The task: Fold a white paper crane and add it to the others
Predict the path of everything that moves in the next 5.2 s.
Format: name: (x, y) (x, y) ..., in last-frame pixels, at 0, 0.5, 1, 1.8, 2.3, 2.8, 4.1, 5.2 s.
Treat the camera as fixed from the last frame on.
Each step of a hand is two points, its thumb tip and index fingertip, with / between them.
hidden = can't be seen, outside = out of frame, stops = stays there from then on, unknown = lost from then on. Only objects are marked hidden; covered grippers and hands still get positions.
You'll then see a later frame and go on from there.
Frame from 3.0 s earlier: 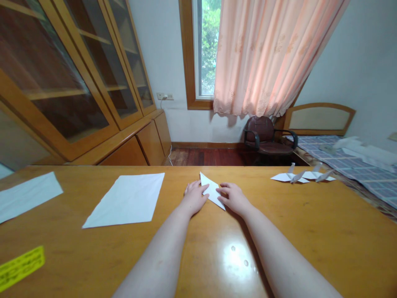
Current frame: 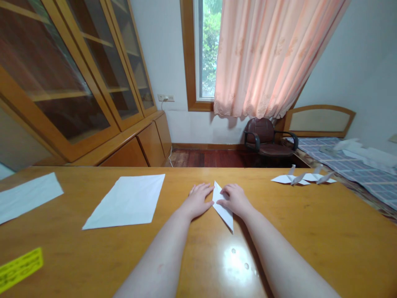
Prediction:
partly folded white paper crane: (222, 206) (222, 205) (217, 200) (216, 191) (217, 192) (216, 194) stops
left hand: (213, 203)/(215, 186) (216, 209)/(219, 193) (212, 200)/(213, 189) (209, 195)/(210, 189) (209, 196)/(211, 192) (209, 197)/(210, 196) (210, 199)/(208, 197) (213, 199)/(217, 198)
right hand: (217, 203)/(220, 192) (218, 201)/(216, 201) (215, 219)/(211, 199) (218, 201)/(217, 190) (220, 194)/(219, 197) (220, 196)/(221, 201) (221, 198)/(224, 198) (222, 196)/(217, 190)

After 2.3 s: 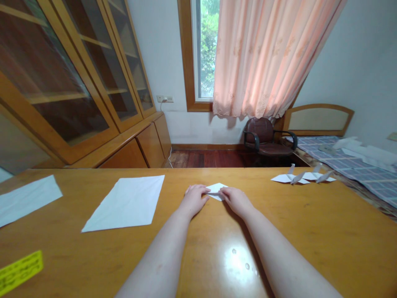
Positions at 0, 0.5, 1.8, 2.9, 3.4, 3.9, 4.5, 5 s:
left hand: (209, 196)/(211, 192) (209, 197)/(210, 196) (210, 199)/(208, 197) (213, 199)/(217, 199) (212, 199)/(216, 197) (210, 197)/(215, 198) (213, 203)/(212, 198) (212, 202)/(211, 196)
right hand: (220, 194)/(219, 197) (220, 196)/(221, 201) (221, 198)/(224, 198) (222, 196)/(217, 190) (223, 194)/(217, 190) (224, 196)/(218, 194) (223, 199)/(217, 195) (218, 203)/(216, 196)

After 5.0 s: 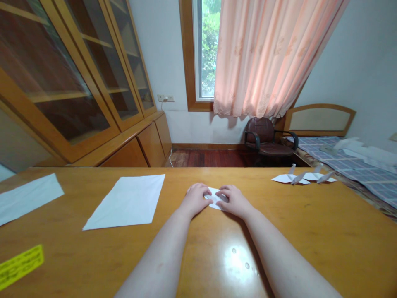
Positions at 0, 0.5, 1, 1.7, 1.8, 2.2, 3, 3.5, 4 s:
right hand: (218, 203)/(216, 196) (221, 195)/(220, 194) (221, 194)/(220, 195) (219, 198)/(218, 197) (219, 199)/(218, 197) (218, 204)/(216, 197) (218, 207)/(214, 197) stops

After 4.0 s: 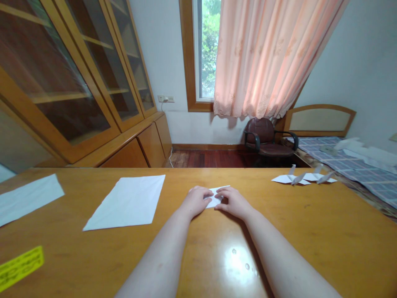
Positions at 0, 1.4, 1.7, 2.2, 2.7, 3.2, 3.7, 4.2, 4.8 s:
left hand: (211, 199)/(215, 196) (216, 201)/(217, 195) (218, 203)/(218, 195) (218, 204)/(218, 195) (218, 201)/(217, 195) (216, 200)/(217, 194) (215, 202)/(215, 197) (214, 197)/(211, 200) (209, 199)/(209, 193)
right hand: (217, 208)/(215, 197) (216, 204)/(215, 197) (216, 205)/(215, 197) (216, 205)/(215, 197) (217, 202)/(216, 197) (219, 199)/(216, 197) (219, 198)/(218, 199) (219, 197)/(220, 201) (220, 198)/(223, 199)

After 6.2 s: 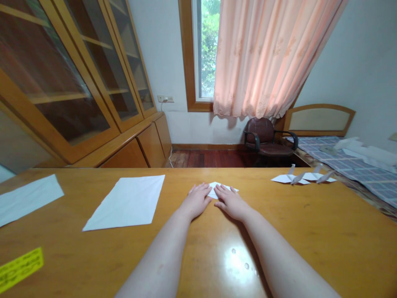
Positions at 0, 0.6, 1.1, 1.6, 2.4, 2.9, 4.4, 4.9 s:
left hand: (211, 198)/(214, 188) (216, 207)/(215, 190) (215, 203)/(205, 186) (210, 199)/(210, 187) (211, 197)/(215, 195) (211, 197)/(215, 194) (209, 196)/(210, 189) (209, 197)/(210, 189)

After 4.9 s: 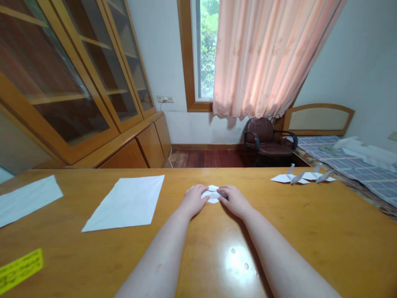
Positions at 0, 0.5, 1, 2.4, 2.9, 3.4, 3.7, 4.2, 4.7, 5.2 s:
partly folded white paper crane: (213, 195) (213, 194) (213, 195) (213, 204) (213, 209) (214, 207) (214, 205) (214, 203) (214, 202) (216, 197)
left hand: (209, 197)/(210, 189) (209, 197)/(210, 189) (209, 197)/(209, 191) (213, 202)/(215, 189) (212, 201)/(215, 193) (214, 201)/(217, 192) (214, 201)/(217, 197) stops
right hand: (220, 198)/(216, 192) (220, 198)/(216, 192) (219, 198)/(217, 194) (217, 203)/(216, 201) (217, 204)/(217, 200) (218, 203)/(218, 199) (219, 202)/(220, 201) (216, 207)/(219, 203) (217, 206)/(218, 202) (225, 197)/(220, 197)

